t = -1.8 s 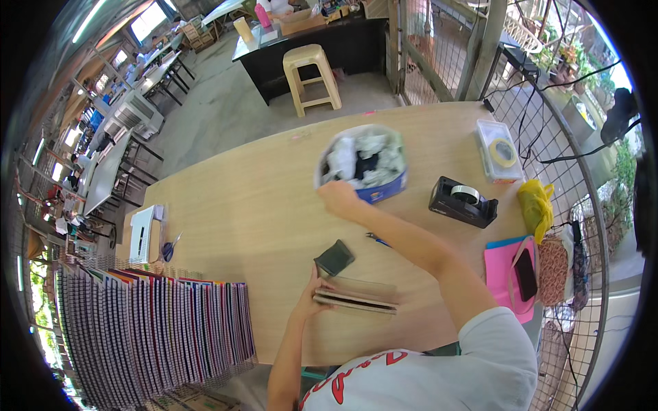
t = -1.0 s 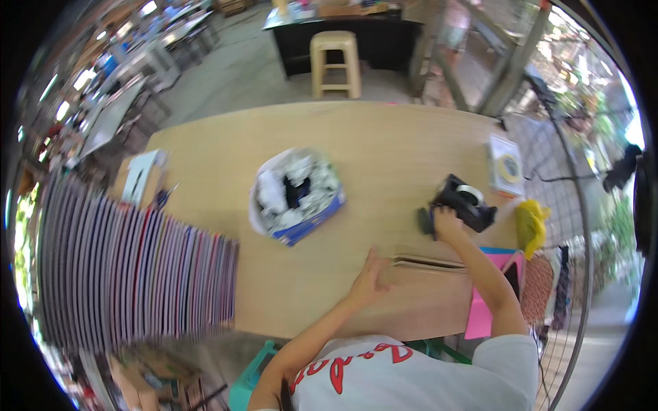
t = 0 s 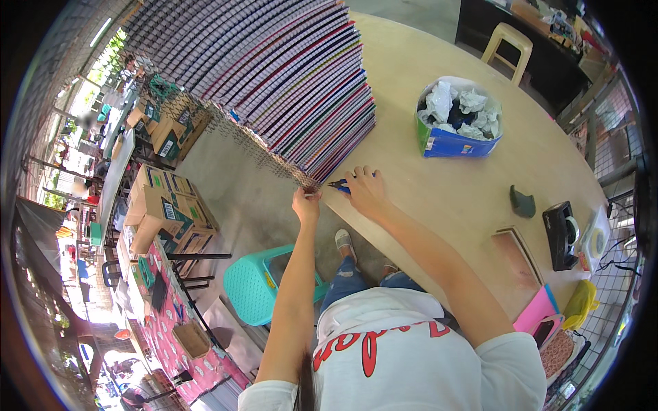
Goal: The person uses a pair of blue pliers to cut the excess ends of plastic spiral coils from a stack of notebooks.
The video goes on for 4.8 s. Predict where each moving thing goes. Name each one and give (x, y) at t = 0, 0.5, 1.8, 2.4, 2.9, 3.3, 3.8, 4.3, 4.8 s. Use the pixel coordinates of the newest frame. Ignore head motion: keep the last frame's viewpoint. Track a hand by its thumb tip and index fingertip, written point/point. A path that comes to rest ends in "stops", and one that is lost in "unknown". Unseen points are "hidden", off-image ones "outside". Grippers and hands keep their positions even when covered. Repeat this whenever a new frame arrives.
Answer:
blue pliers: (340, 186) (337, 184) (334, 184) stops
right hand: (344, 193)/(350, 179) (339, 191)/(345, 178) (334, 192)/(343, 178) (332, 192)/(339, 187) (334, 193)/(341, 178) (332, 189)/(338, 176) (333, 190)/(340, 175) (337, 186)/(337, 186) (336, 188)/(339, 176)

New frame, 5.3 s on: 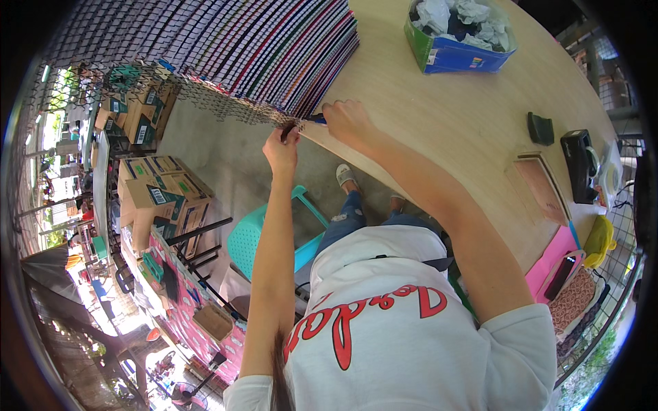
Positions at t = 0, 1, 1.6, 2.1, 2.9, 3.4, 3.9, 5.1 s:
blue pliers: (318, 118) (312, 117) (311, 117) (314, 113) (313, 113) (306, 112) (313, 112) (347, 108)
left hand: (294, 128)/(292, 126) (292, 126)/(289, 126) (289, 126)/(286, 125) (288, 127)/(285, 126) (287, 124)/(283, 121) (286, 123)/(282, 119) (285, 123)/(280, 119) (287, 133)/(290, 131)
right hand: (332, 119)/(331, 116) (327, 118)/(326, 114) (323, 113)/(321, 107) (326, 111)/(323, 100) (321, 114)/(322, 100) (319, 109)/(320, 106) (323, 110)/(321, 97) (348, 114)/(354, 107)

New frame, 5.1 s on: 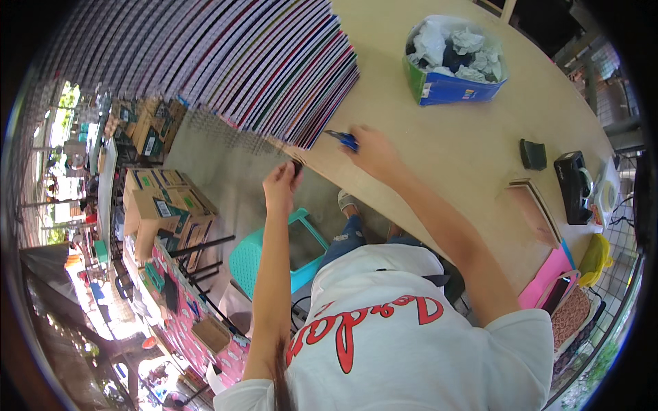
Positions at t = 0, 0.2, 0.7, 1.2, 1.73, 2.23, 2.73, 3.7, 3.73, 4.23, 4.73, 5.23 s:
blue pliers: (345, 140) (423, 147) (359, 149) (313, 142) (306, 142) (314, 135) (306, 134) (303, 136) (303, 136) (302, 132) (307, 136) (297, 135)
bunch of dark spiral coil offcuts: (296, 167) (367, 102) hidden hidden hidden hidden hidden hidden hidden hidden hidden hidden
left hand: (290, 161)/(293, 159) (365, 99)/(364, 94) (307, 173)/(288, 168) (283, 148)/(281, 146) (284, 149)/(282, 149) (281, 146)/(281, 144) (283, 147)/(282, 146) (282, 148)/(280, 144) (283, 148)/(280, 145) (277, 147)/(274, 141) stops
right hand: (346, 146)/(352, 139) (407, 147)/(412, 152) (365, 156)/(369, 139) (326, 142)/(318, 126) (319, 140)/(315, 127) (326, 131)/(322, 120) (322, 137)/(316, 121) (314, 132)/(317, 124) (314, 134)/(317, 127) (314, 131)/(314, 122) (320, 136)/(314, 119) (308, 131)/(306, 117)

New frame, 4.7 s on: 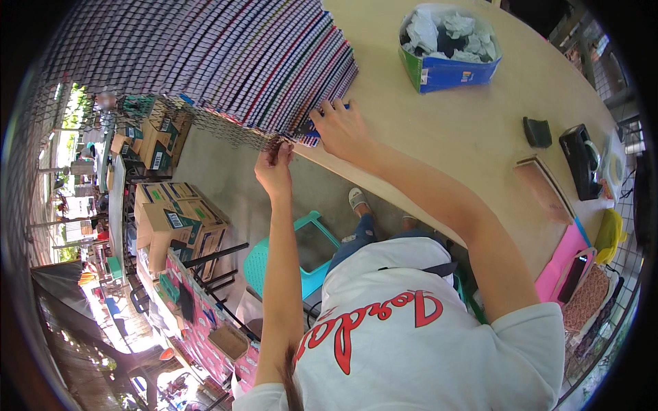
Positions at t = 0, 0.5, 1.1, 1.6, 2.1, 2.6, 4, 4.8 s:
blue pliers: (311, 132) (302, 131) stops
left hand: (284, 145)/(283, 142) (283, 144)/(279, 141) (283, 143)/(279, 139) (279, 144)/(275, 139) (278, 144)/(275, 139) (276, 143)/(273, 137) (271, 143)/(271, 142) (269, 144)/(269, 142)
right hand: (325, 130)/(318, 114) (312, 127)/(309, 114) (311, 129)/(312, 124) (313, 125)/(311, 113) (315, 123)/(313, 116) (310, 127)/(310, 122) (304, 135)/(305, 113) (311, 121)/(308, 110)

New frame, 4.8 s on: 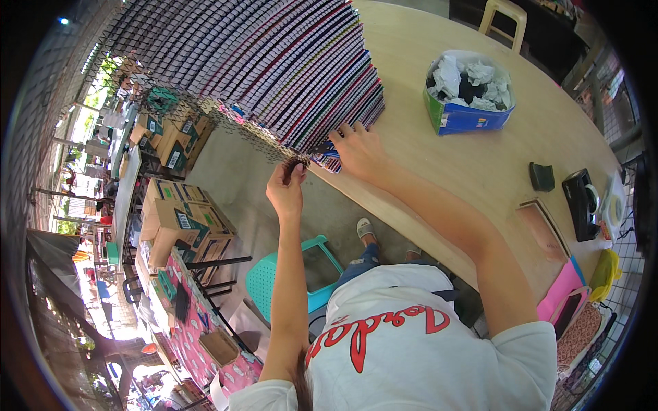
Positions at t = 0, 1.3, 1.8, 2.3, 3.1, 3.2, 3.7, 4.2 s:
blue pliers: (328, 153) (319, 150) (315, 151) (356, 142) (425, 155) (375, 155) (326, 148) (321, 149)
left hand: (298, 164)/(297, 162) (294, 160)/(295, 158) (295, 161)/(295, 157) (296, 166)/(297, 162) (353, 173)/(335, 164) (305, 177)/(288, 174) (295, 158)/(293, 155) (294, 158)/(293, 157)
right hand: (339, 149)/(337, 139) (331, 149)/(334, 147) (329, 142)/(330, 138) (362, 149)/(368, 143) (421, 167)/(430, 152) (385, 164)/(387, 146) (339, 148)/(336, 134) (337, 145)/(337, 141)

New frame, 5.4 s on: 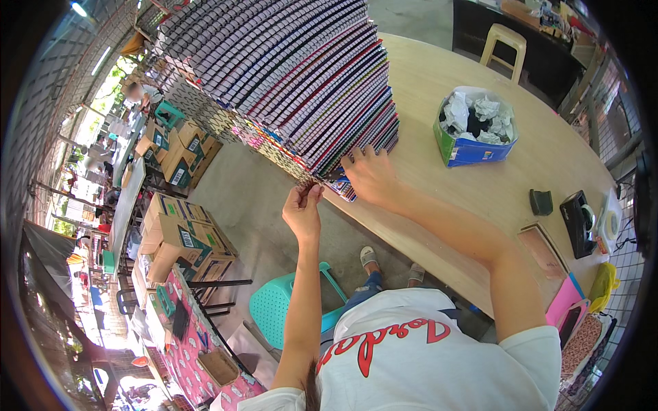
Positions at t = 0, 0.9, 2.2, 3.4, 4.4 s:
left hand: (314, 186)/(312, 183) (309, 182)/(310, 181) (309, 183)/(308, 181) (307, 185)/(303, 179) (302, 183)/(296, 176)

